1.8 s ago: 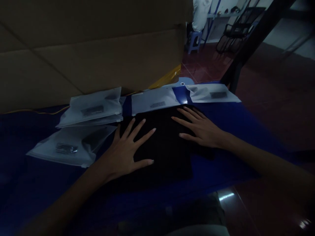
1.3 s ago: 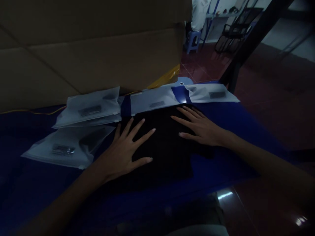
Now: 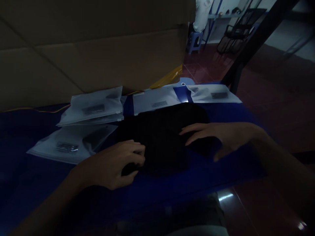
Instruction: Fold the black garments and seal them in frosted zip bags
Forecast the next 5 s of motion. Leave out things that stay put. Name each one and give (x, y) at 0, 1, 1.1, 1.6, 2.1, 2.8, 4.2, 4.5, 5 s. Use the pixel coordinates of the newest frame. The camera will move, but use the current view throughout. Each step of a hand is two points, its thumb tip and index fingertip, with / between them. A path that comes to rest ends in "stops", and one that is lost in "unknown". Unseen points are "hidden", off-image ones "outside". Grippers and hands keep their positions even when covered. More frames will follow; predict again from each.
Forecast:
black garment: (161, 139) (158, 141) (158, 139) (165, 136) (164, 136) (166, 133) (163, 153) (162, 156) (169, 138)
left hand: (137, 171)/(137, 174) (114, 111)/(134, 113) (122, 115)/(130, 109) (154, 155)/(157, 130) (153, 156)/(157, 131) (149, 150)/(155, 129) (149, 148)/(158, 123) (150, 151)/(162, 130) (159, 169)/(172, 148)
right hand: (211, 162)/(187, 146) (192, 113)/(187, 104) (191, 121)/(185, 104) (187, 125)/(176, 120) (182, 137)/(170, 125) (187, 119)/(197, 110) (180, 155)/(162, 144) (176, 162)/(159, 151) (181, 125)/(189, 116)

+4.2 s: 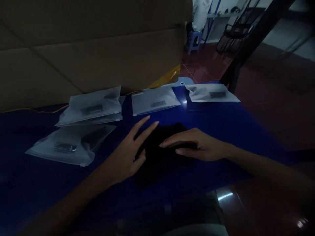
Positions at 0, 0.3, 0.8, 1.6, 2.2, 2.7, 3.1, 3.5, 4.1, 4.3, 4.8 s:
black garment: (161, 152) (160, 156) (168, 138) (170, 135) (169, 134) (165, 144) (164, 131) (166, 130) (162, 150) (162, 150) (161, 154)
frosted zip bag: (155, 100) (155, 100) (155, 100) (155, 100) (155, 100) (155, 100) (155, 100) (155, 100) (149, 112) (151, 114) (157, 116)
left hand: (147, 148)/(156, 122) (149, 150)/(160, 130) (157, 169)/(170, 148) (156, 177)/(170, 150) (157, 165)/(171, 146) (155, 156)/(164, 134) (157, 153)/(160, 126) (149, 138)/(146, 115) (139, 131)/(144, 125) (141, 134)/(144, 126) (142, 136)/(149, 131)
right hand: (178, 154)/(160, 144) (175, 161)/(158, 150) (180, 124)/(187, 115) (182, 123)/(182, 111) (180, 134)/(175, 117) (176, 174)/(166, 156) (181, 135)/(169, 129) (182, 135)/(167, 130) (179, 145)/(165, 144) (178, 146)/(165, 145) (176, 151)/(166, 150)

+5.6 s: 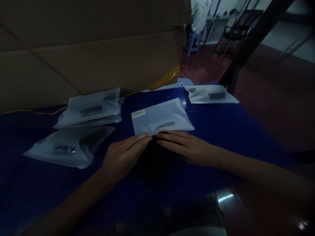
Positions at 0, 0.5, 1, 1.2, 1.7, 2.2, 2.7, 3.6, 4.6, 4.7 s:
black garment: (159, 157) (162, 150) (167, 147) (170, 144) (165, 140) (169, 136) hidden hidden hidden hidden
frosted zip bag: (161, 118) (166, 119) (166, 121) (166, 121) (164, 122) (166, 127) (168, 129) (169, 127) (157, 137) (155, 138)
left hand: (146, 143)/(151, 137) (139, 144)/(150, 136) (149, 147)/(158, 137) (152, 148)/(160, 136) (152, 149)/(160, 133) (154, 152)/(163, 136) (146, 147)/(152, 146) (152, 153)/(159, 151) (140, 160)/(146, 156) (148, 158)/(155, 140)
right hand: (174, 146)/(157, 143) (181, 135)/(163, 129) (182, 132)/(169, 128) (185, 130)/(174, 123) (178, 136)/(165, 131) (173, 141)/(164, 137) (169, 156)/(163, 157) (169, 152)/(170, 154) (188, 141)/(187, 143) (188, 149)/(187, 150)

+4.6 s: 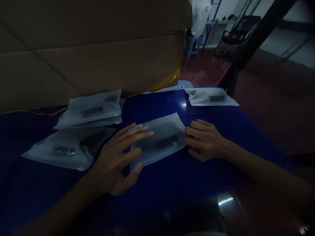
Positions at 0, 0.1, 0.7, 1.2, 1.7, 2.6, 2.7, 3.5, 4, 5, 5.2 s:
frosted zip bag: (158, 139) (157, 140) (157, 140) (157, 140) (160, 139) (217, 117) stops
frosted zip bag: (69, 148) (69, 148) (69, 148) (69, 148) (69, 148) (72, 149) (74, 148) (120, 144) (129, 145) (135, 145) (137, 142)
left hand: (140, 162)/(146, 158) (149, 160)/(155, 142) (159, 165)/(160, 133) unknown
right hand: (188, 143)/(187, 145) (189, 152)/(187, 152) (169, 162)/(160, 133) (169, 164)/(159, 133) (163, 161)/(162, 135) (196, 124)/(198, 117) (196, 124)/(198, 117) (169, 169)/(162, 154) (171, 167)/(168, 166) (172, 165)/(175, 166) (173, 155)/(177, 160)

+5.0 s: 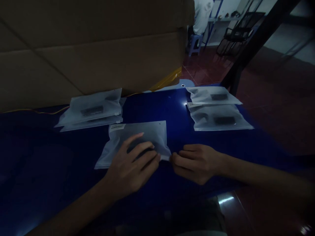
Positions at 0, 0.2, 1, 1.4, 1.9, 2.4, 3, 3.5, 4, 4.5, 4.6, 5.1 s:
frosted zip bag: (135, 144) (137, 141) (160, 123) (159, 122) (162, 125) (164, 132) (166, 134) (159, 123) (157, 108) (155, 104) stops
black garment: hidden hidden hidden hidden hidden (159, 134) (169, 158) (168, 171) (168, 147) (166, 150) (165, 148) (165, 139)
left hand: (155, 157)/(161, 159) (153, 152)/(158, 155) (139, 142)/(138, 142) (145, 141)/(144, 140) (144, 141)/(145, 142) (155, 155)/(156, 157) (157, 165)/(162, 136) (147, 144)/(150, 127) (145, 140)/(146, 124) (147, 149)/(150, 121) (158, 163)/(154, 123) (151, 147)/(151, 121)
right hand: (173, 164)/(176, 165) (174, 155)/(177, 159) (190, 130)/(193, 134) (183, 137)/(182, 135) (177, 155)/(166, 151) (177, 142)/(164, 133) (181, 175)/(171, 165) (180, 183)/(167, 176) (174, 163)/(162, 137) (177, 137)/(171, 131) (178, 130)/(173, 121) (169, 160)/(161, 150)

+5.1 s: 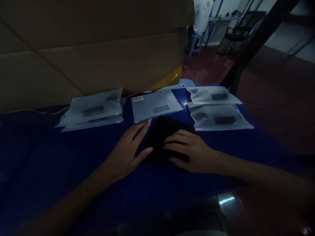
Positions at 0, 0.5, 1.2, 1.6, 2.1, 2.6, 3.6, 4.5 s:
black garment: (165, 139) (170, 141) (159, 134) (157, 134) (157, 131) (163, 146) (160, 161) (158, 164)
left hand: (151, 147)/(151, 121) (162, 186)/(172, 169) (129, 134)/(129, 126) (119, 131)/(121, 122) (112, 119)/(116, 125) (139, 158)/(146, 140) (136, 189)/(144, 196) unknown
right hand: (169, 160)/(162, 150) (181, 125)/(179, 128) (196, 126)/(183, 105) (186, 121)/(183, 118) (200, 118)/(196, 118) (217, 168)/(221, 167) (187, 170)/(168, 155) (177, 148)/(167, 125)

